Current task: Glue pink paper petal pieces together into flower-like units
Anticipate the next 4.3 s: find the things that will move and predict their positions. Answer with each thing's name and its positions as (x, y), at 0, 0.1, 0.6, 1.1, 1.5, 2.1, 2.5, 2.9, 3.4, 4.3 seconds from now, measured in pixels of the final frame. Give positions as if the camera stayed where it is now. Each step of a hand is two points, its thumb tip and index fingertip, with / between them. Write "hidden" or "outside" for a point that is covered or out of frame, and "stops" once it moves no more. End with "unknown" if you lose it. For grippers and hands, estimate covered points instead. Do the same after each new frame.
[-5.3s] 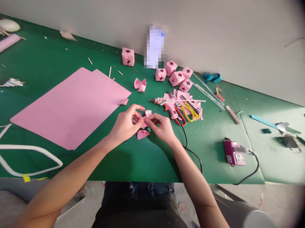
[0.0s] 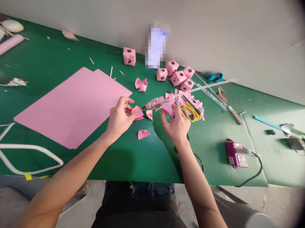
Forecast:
left hand: (136, 113)/(132, 104) (136, 112)/(132, 104) (135, 112)/(133, 104) (135, 113)/(133, 105) (135, 112)/(132, 105) (136, 113)/(133, 105) (139, 114)/(135, 106) (139, 113)/(134, 106) (137, 113)/(134, 106) (141, 115)/(137, 108)

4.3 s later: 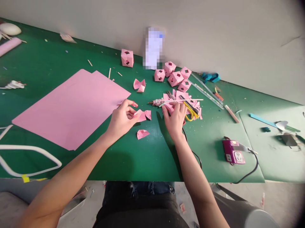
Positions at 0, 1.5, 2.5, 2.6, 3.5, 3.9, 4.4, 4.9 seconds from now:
folded pink paper petal unit: (140, 116) (143, 121) (141, 119) (141, 119) stops
left hand: (140, 115)/(136, 109) (145, 120)/(143, 113) (142, 116)/(139, 111) (142, 117)/(139, 111) (142, 118)/(140, 113) stops
right hand: (163, 106)/(167, 106) (146, 121)/(149, 125) (144, 119)/(142, 115) (150, 117)/(146, 114) (148, 117)/(149, 120) (144, 120)/(146, 121) (147, 122)/(146, 124) (145, 120)/(146, 124)

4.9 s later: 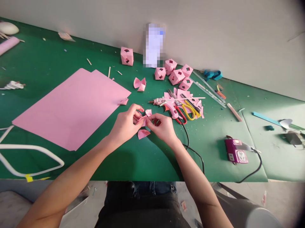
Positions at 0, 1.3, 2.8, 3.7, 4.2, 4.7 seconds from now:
left hand: (144, 119)/(142, 113) (143, 117)/(142, 111) (144, 118)/(144, 112) (143, 117)/(145, 108) (143, 118)/(144, 108) (141, 113)/(142, 105)
right hand: (145, 120)/(146, 123) (148, 119)/(146, 120) (147, 120)/(148, 120) (147, 118)/(144, 118) (148, 117)/(148, 123) (146, 117)/(146, 120)

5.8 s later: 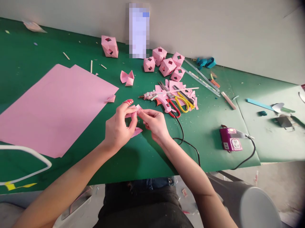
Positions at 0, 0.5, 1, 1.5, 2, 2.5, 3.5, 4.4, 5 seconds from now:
right hand: (135, 110)/(137, 114) (136, 111)/(138, 115) (135, 110)/(136, 114) (137, 112)/(138, 116) (137, 113)/(140, 117) (143, 113)/(145, 116) (140, 109)/(142, 108) (136, 114)/(140, 118) (139, 109)/(139, 112)

